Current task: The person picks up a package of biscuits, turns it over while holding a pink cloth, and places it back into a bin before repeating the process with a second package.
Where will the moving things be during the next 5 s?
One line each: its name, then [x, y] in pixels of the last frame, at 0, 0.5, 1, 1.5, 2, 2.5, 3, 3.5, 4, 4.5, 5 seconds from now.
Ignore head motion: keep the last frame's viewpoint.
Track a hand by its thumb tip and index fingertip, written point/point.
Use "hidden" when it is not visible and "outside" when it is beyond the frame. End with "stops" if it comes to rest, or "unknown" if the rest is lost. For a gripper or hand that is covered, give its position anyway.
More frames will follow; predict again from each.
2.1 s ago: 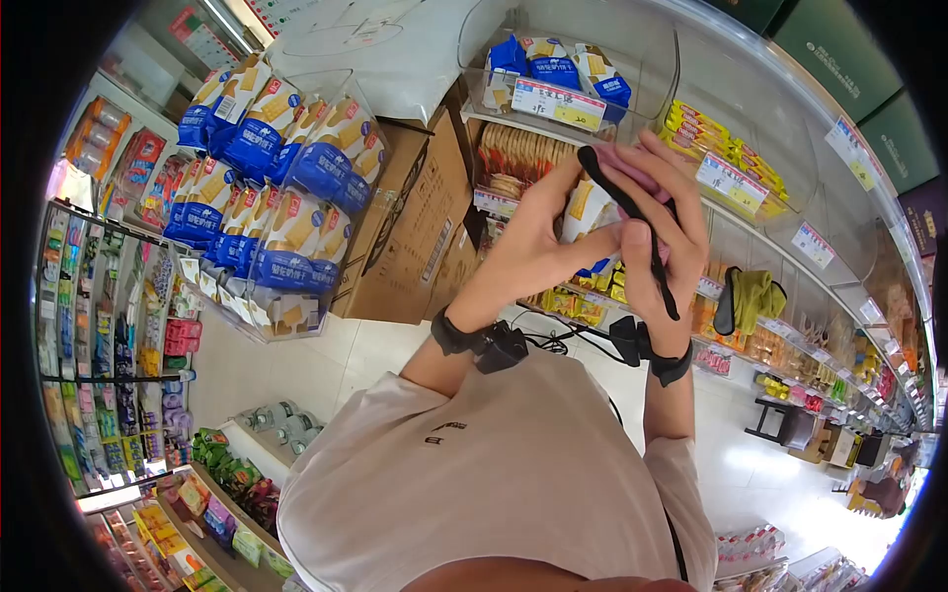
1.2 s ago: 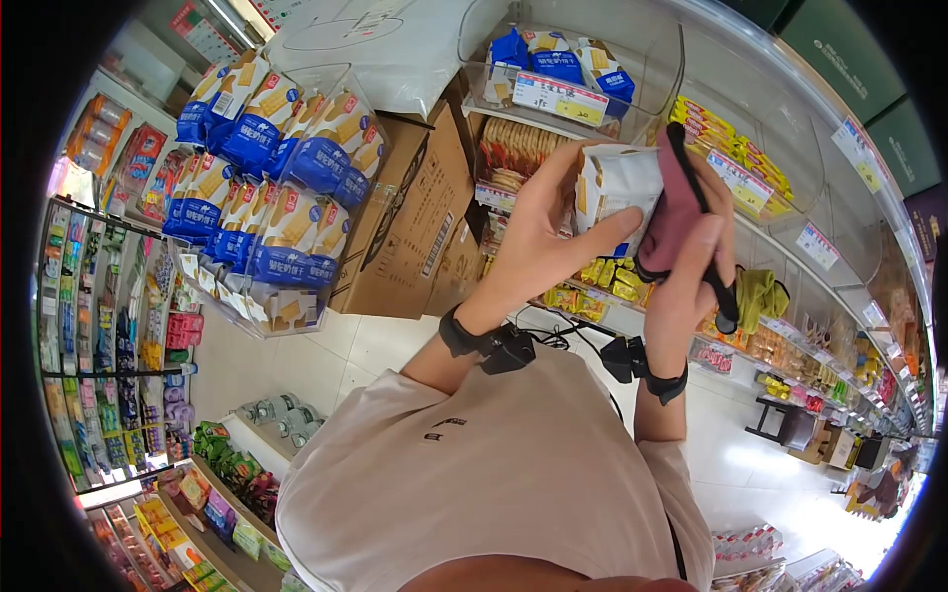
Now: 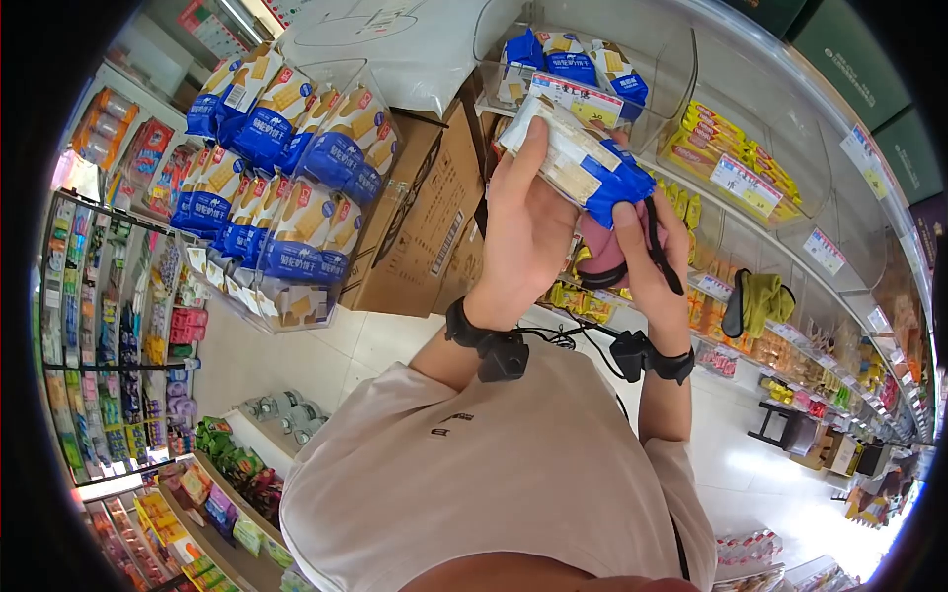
pink cloth with black trim: [615, 244] [649, 290] [696, 209] [666, 248] [690, 264] [697, 266] [629, 233] [489, 275] [492, 309] [541, 285] [596, 328]
blue and white biscuit package: [581, 160] [638, 233] [645, 204] [600, 67] [666, 72] [658, 81] [651, 89] stops
blue and white biscuit package: [209, 192] [209, 192] [209, 192] [209, 192] [209, 192] [209, 192] [209, 192] [209, 192] [208, 203] [286, 290] [507, 265]
left hand: [530, 122]/[581, 110] [654, 265]/[664, 176] [658, 239]/[653, 158] [610, 71]/[558, 36] [686, 68]/[672, 57] [693, 66]/[673, 70] [405, 170]/[389, 156] [169, 237]/[157, 222] [189, 239]/[172, 225] [210, 345]/[191, 302] [454, 291]/[447, 241]
right hand: [614, 207]/[616, 190] [685, 211]/[653, 193] [667, 229]/[709, 150] [663, 250]/[671, 229] [689, 264]/[696, 244] [698, 268]/[703, 249] [650, 219]/[625, 203] [494, 263]/[490, 244] [502, 303]/[498, 287] [557, 282]/[548, 276] [580, 319]/[596, 285]

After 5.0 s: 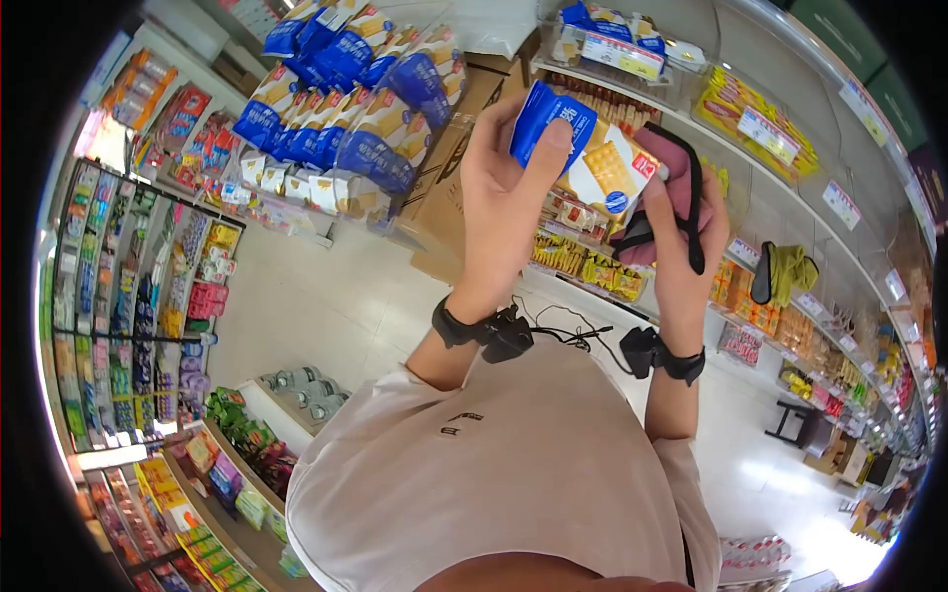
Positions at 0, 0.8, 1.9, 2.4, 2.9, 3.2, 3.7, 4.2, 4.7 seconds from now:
pink cloth with black trim: [667, 192] [738, 209] [737, 222] [687, 234] [714, 198] [722, 210] [701, 207] [781, 247] [760, 219]
blue and white biscuit package: [584, 151] [618, 196] [694, 178] [648, 135] [671, 189] [676, 202] [686, 212] [694, 214] [687, 210]
left hand: [559, 128]/[544, 109] [620, 169]/[636, 150] [685, 207]/[662, 130] [635, 167]/[619, 113] [680, 216]/[669, 161] [675, 222]/[668, 151] [675, 243]/[685, 167] [669, 237]/[693, 168] [686, 227]/[685, 161]
right hand: [655, 179]/[663, 159] [741, 195]/[747, 178] [739, 205]/[718, 178] [718, 217]/[705, 198] [719, 206]/[713, 175] [726, 205]/[712, 165] [741, 193]/[697, 176] [796, 254]/[776, 193] [767, 219]/[754, 183]

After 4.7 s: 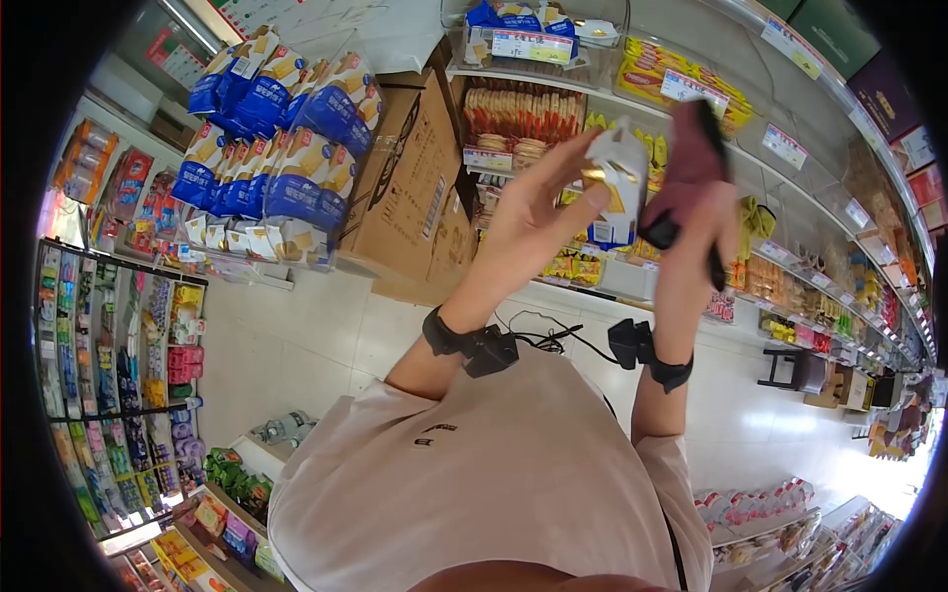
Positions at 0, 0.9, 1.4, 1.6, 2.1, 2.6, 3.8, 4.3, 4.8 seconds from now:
pink cloth with black trim: [687, 178] [627, 203] [585, 186] [587, 221] [563, 250] [556, 249] [482, 174] [517, 151] [603, 156]
blue and white biscuit package: [613, 185] [577, 176] [553, 148] [535, 139] [555, 161] [545, 160] [411, 172] [447, 152] [574, 91]
left hand: [611, 202]/[600, 136] [571, 165]/[565, 145] [552, 149]/[547, 132] [543, 130]/[536, 106] [581, 146]/[572, 113] [566, 141]/[567, 114] [472, 190]/[440, 152] [477, 153]/[449, 132] [581, 108]/[547, 55]
right hand: [694, 175]/[675, 142] [627, 174]/[600, 183] [575, 211]/[575, 169] [584, 226]/[581, 191] [592, 193]/[552, 194] [585, 205]/[550, 194] [480, 178]/[473, 187] [513, 145]/[505, 150] [610, 103]/[583, 135]

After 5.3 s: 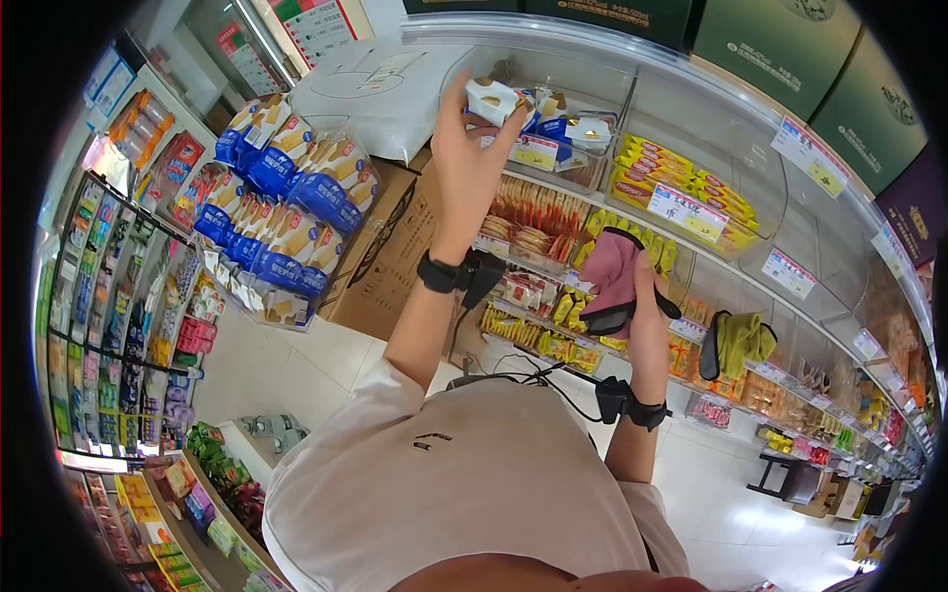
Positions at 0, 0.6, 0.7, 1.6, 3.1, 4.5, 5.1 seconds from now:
pink cloth with black trim: [616, 278] [591, 287] [574, 291] [550, 376] [546, 387] [448, 353] [447, 355]
blue and white biscuit package: [498, 108] [496, 114] [498, 106] [523, 111] stops
left hand: [522, 115]/[473, 77] [518, 123]/[478, 99] [519, 112]/[483, 87] [482, 292]/[501, 260] [493, 334]/[515, 341] [190, 219]/[172, 213] [202, 228]/[182, 209]
right hand: [644, 257]/[619, 261] [617, 262]/[594, 287] [601, 270]/[577, 304] [581, 370]/[556, 354] [535, 399]/[552, 380] [453, 342]/[474, 324] [456, 342]/[469, 323]

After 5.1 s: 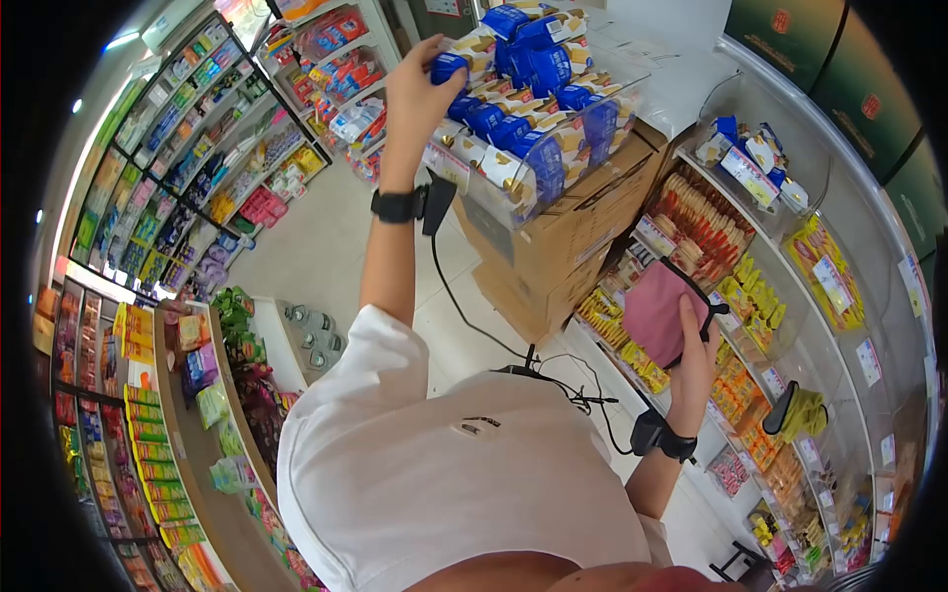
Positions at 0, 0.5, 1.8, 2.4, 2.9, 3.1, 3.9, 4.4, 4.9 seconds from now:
pink cloth with black trim: [664, 311] [771, 272] [777, 345] [735, 297] [682, 301] [755, 314] [786, 342] [793, 347] [772, 348]
blue and white biscuit package: [462, 62] [666, 225] [704, 330] [691, 300] [677, 213] [702, 246] [736, 282] [743, 312] [723, 297]
left hand: [462, 68]/[443, 38] [652, 260]/[665, 189] [704, 347]/[720, 298] [698, 256]/[719, 270] [684, 199]/[694, 197] [701, 232]/[706, 218] [720, 305]/[734, 241] [723, 333]/[748, 274] [717, 322]/[738, 269]
right hand: [689, 301]/[688, 292] [772, 292]/[787, 272] [768, 317]/[774, 320] [722, 298]/[757, 269] [672, 322]/[684, 286] [772, 316]/[759, 305] [765, 348]/[799, 334] [806, 351]/[797, 335] [772, 341]/[786, 316]

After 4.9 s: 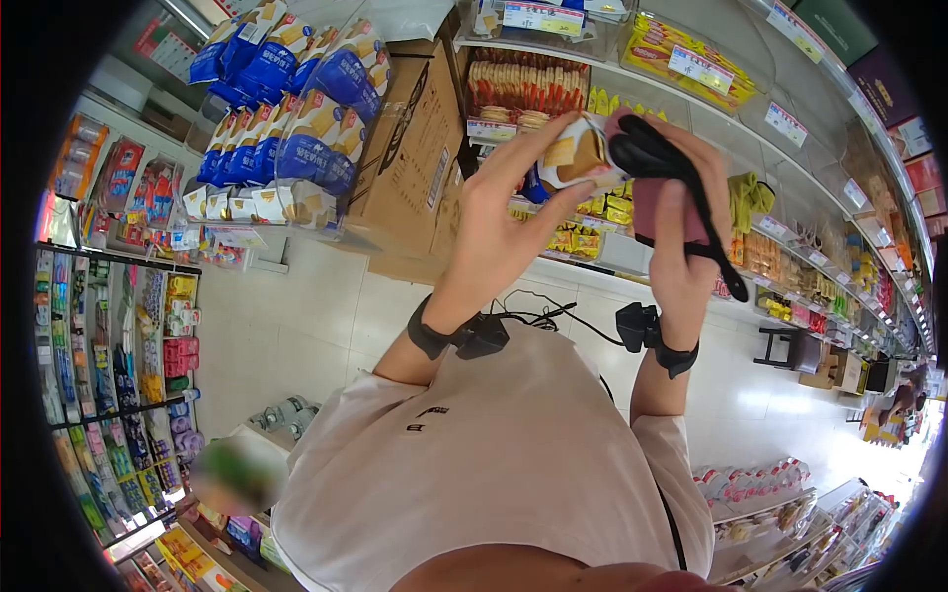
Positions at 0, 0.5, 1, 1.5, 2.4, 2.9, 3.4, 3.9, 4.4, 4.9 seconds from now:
pink cloth with black trim: [664, 185] [675, 161] [624, 173] [640, 168] [565, 220] [516, 159] [514, 133] [589, 73] [653, 106] [662, 112]
blue and white biscuit package: [575, 157] [612, 182] [577, 164] [546, 155] [533, 139] [462, 142] [474, 143] [539, 68] outside outside
left hand: [581, 191]/[566, 120] [584, 208]/[579, 145] [590, 197]/[577, 137] [535, 145]/[522, 106] [531, 170]/[485, 93] [487, 167]/[439, 109] [471, 166]/[426, 97] [555, 71]/[521, 32] outside outside
right hand: [660, 177]/[659, 140] [708, 148]/[693, 129] [631, 168]/[612, 130] [617, 179]/[618, 148] [612, 155]/[580, 140] [507, 160]/[501, 151] [518, 144]/[516, 138] [598, 83]/[582, 86] [680, 90]/[660, 90] [688, 99]/[671, 95]

